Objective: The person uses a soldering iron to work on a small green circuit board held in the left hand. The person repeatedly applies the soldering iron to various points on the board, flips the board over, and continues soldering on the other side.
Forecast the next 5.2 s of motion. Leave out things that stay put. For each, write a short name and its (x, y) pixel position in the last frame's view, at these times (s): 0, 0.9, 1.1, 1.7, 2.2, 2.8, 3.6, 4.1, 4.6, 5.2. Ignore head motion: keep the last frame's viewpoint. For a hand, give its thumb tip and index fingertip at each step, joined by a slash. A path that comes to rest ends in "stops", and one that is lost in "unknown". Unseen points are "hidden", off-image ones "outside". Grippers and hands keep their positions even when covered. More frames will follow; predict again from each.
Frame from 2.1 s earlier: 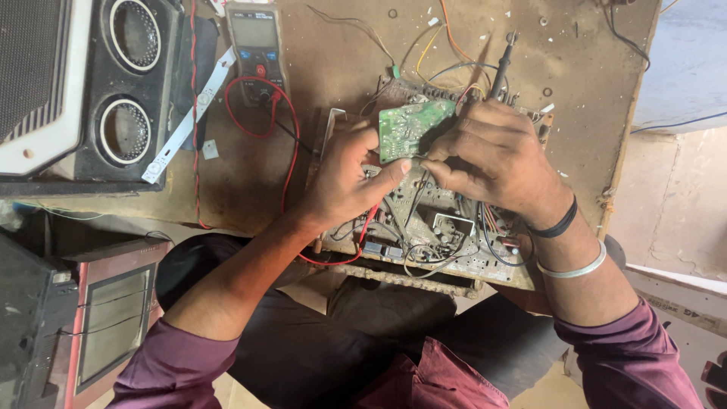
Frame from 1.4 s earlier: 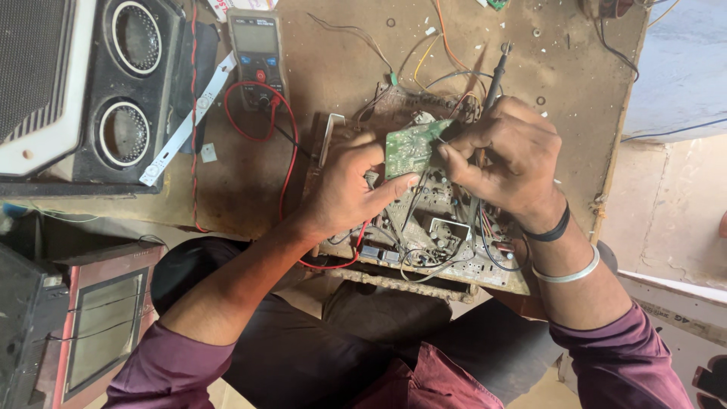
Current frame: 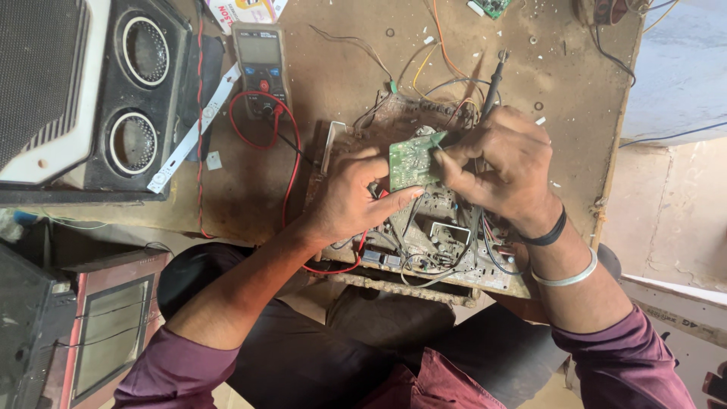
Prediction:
small green circuit board: (413, 161) (412, 162) (412, 162) (413, 160) (412, 160) (411, 161) (411, 161) (410, 165) (412, 162) (391, 130)
right hand: (434, 155)/(458, 164) (434, 154)/(455, 164) (432, 158)/(454, 166) (433, 154)/(454, 162) (434, 156)/(459, 163) (433, 152)/(457, 161) (434, 157)/(455, 164) (431, 154)/(457, 163) (438, 146)/(457, 156) (430, 148)/(441, 148)

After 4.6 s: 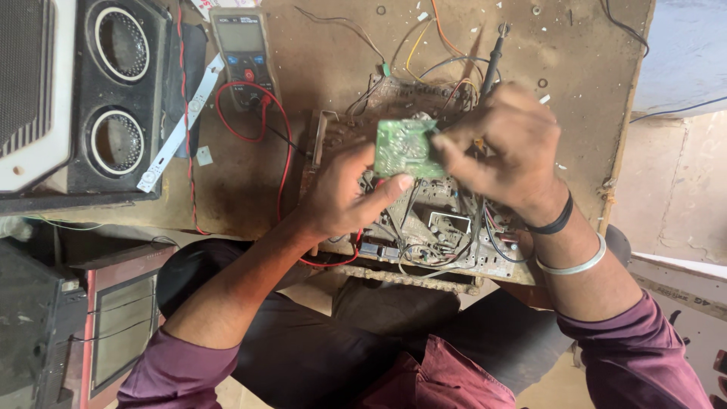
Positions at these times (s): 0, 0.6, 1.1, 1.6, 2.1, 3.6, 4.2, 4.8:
small green circuit board: (408, 149) (385, 115) (374, 138) stops
left hand: (404, 180)/(410, 154) (382, 152)/(352, 85) (397, 174)/(360, 85) (389, 178)/(370, 93) (383, 173)/(368, 95) (382, 175)/(366, 94) (387, 179)/(373, 94) (387, 177)/(376, 91)
right hand: (435, 131)/(456, 140) (427, 133)/(438, 132) (424, 166)/(431, 162) (417, 159)/(417, 144) (407, 167)/(408, 156) (411, 167)/(416, 165) stops

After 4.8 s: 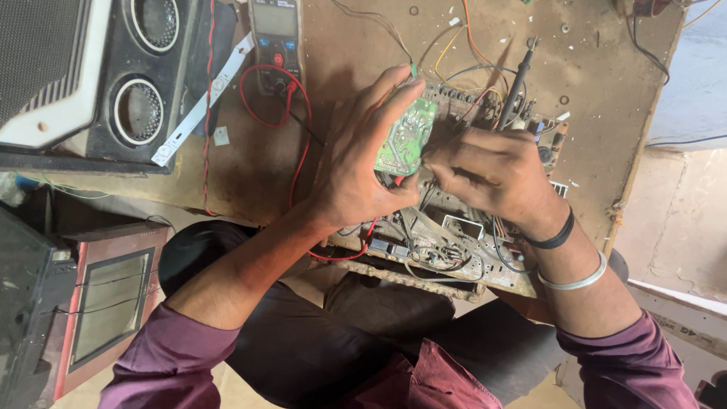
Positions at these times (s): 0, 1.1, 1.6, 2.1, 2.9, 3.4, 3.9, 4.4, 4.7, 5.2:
left hand: (409, 175)/(415, 86) (427, 177)/(398, 82) (429, 181)/(407, 87) (418, 178)/(412, 98) (412, 182)/(413, 131) (413, 182)/(417, 142) (413, 181)/(422, 144) (412, 178)/(418, 112) (411, 178)/(419, 112) (417, 180)/(414, 99)
right hand: (434, 169)/(438, 163) (447, 159)/(442, 149) (454, 143)/(454, 137) (448, 151)/(449, 143) (445, 155)/(447, 150) (446, 154)/(448, 147) (444, 156)/(450, 148) (444, 155)/(449, 148) stops

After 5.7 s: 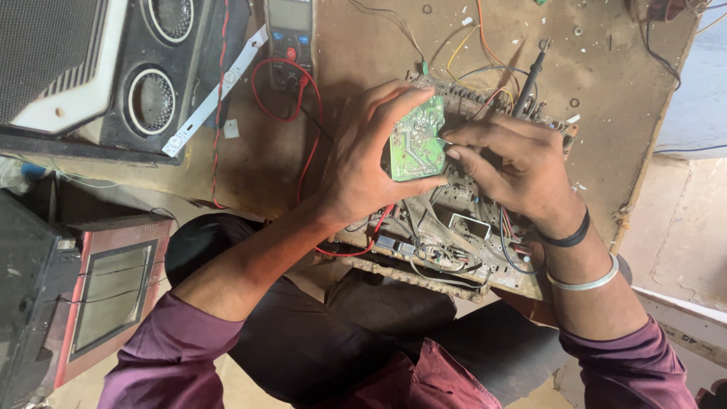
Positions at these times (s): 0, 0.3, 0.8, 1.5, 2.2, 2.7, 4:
small green circuit board: (417, 140) (420, 141) (421, 140) (421, 148) (417, 147) (416, 156) (404, 135)
thin black wire: (432, 200) (433, 199) (436, 197) (442, 194) hidden hidden (404, 199)
left hand: (437, 183)/(425, 93) (438, 181)/(424, 97) (440, 181)/(425, 96) (438, 187)/(428, 101) (447, 189)/(425, 89) (452, 204)/(430, 104) (420, 178)/(395, 59)
right hand: (455, 151)/(454, 138) (460, 156)/(461, 147) (462, 152)/(462, 146) (466, 149)/(467, 144) (456, 180)/(463, 157) (432, 194)/(446, 156) (437, 129)/(444, 121)

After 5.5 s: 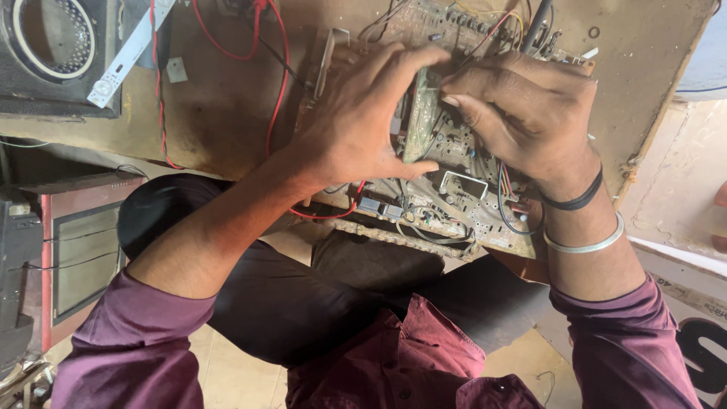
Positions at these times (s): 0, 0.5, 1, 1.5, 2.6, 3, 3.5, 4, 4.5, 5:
small green circuit board: (420, 114) (419, 115) (416, 113) (424, 85) (436, 101) (433, 101) (434, 97) (429, 101) (426, 100) (426, 88)
left hand: (431, 169)/(440, 52) (437, 174)/(441, 44) (425, 171)/(450, 17) (426, 131)/outside (428, 126)/(467, 28) (430, 127)/(470, 29) (429, 133)/outside (414, 131)/outside (425, 125)/outside (429, 121)/(434, 7)
right hand: (451, 93)/(459, 89) (447, 95)/(454, 87) (447, 103)/(444, 91) (462, 86)/(459, 73) (466, 93)/(463, 72) (467, 98)/(459, 78) (467, 98)/(456, 80) (466, 100)/(457, 80) (465, 101)/(456, 84) (464, 92)/(467, 79)

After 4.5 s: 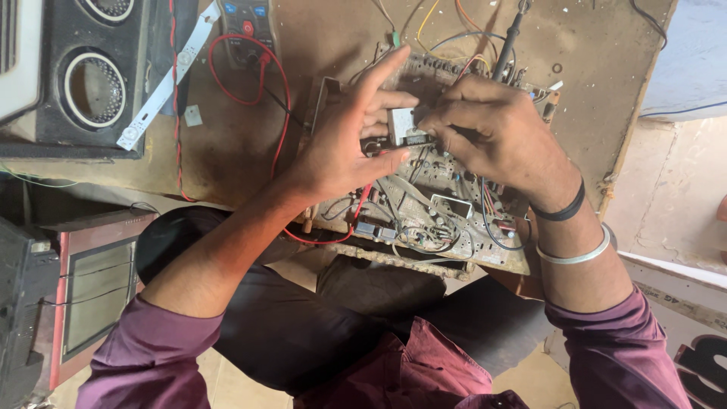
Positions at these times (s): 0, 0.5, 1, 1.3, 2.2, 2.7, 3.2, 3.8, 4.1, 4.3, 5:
small green circuit board: (401, 135) (399, 126) (395, 126) (395, 126) (394, 122) (392, 126) (397, 130) (384, 101) (394, 111) (405, 126) (396, 120)
thin black wire: (417, 169) (413, 160) (410, 156) (411, 155) (416, 156) (412, 158) (418, 160) (438, 141) (438, 142) (430, 153) (430, 153)
left hand: (403, 157)/(397, 51) (406, 153)/(396, 64) (405, 153)/(387, 60) (404, 152)/(385, 61) (406, 148)/(388, 64) (404, 151)/(389, 65) (405, 153)/(392, 66) (387, 123)/(357, 45) (394, 136)/(373, 50) (396, 150)/(391, 60) (395, 141)/(383, 55)
right hand: (436, 134)/(426, 121) (434, 126)/(434, 116) (432, 124)/(430, 111) (431, 124)/(429, 112) (419, 136)/(420, 118) (421, 133)/(421, 125) (426, 129)/(428, 118) (481, 73)/(476, 54) (455, 91)/(454, 61) (440, 129)/(431, 64) (457, 94)/(453, 66)

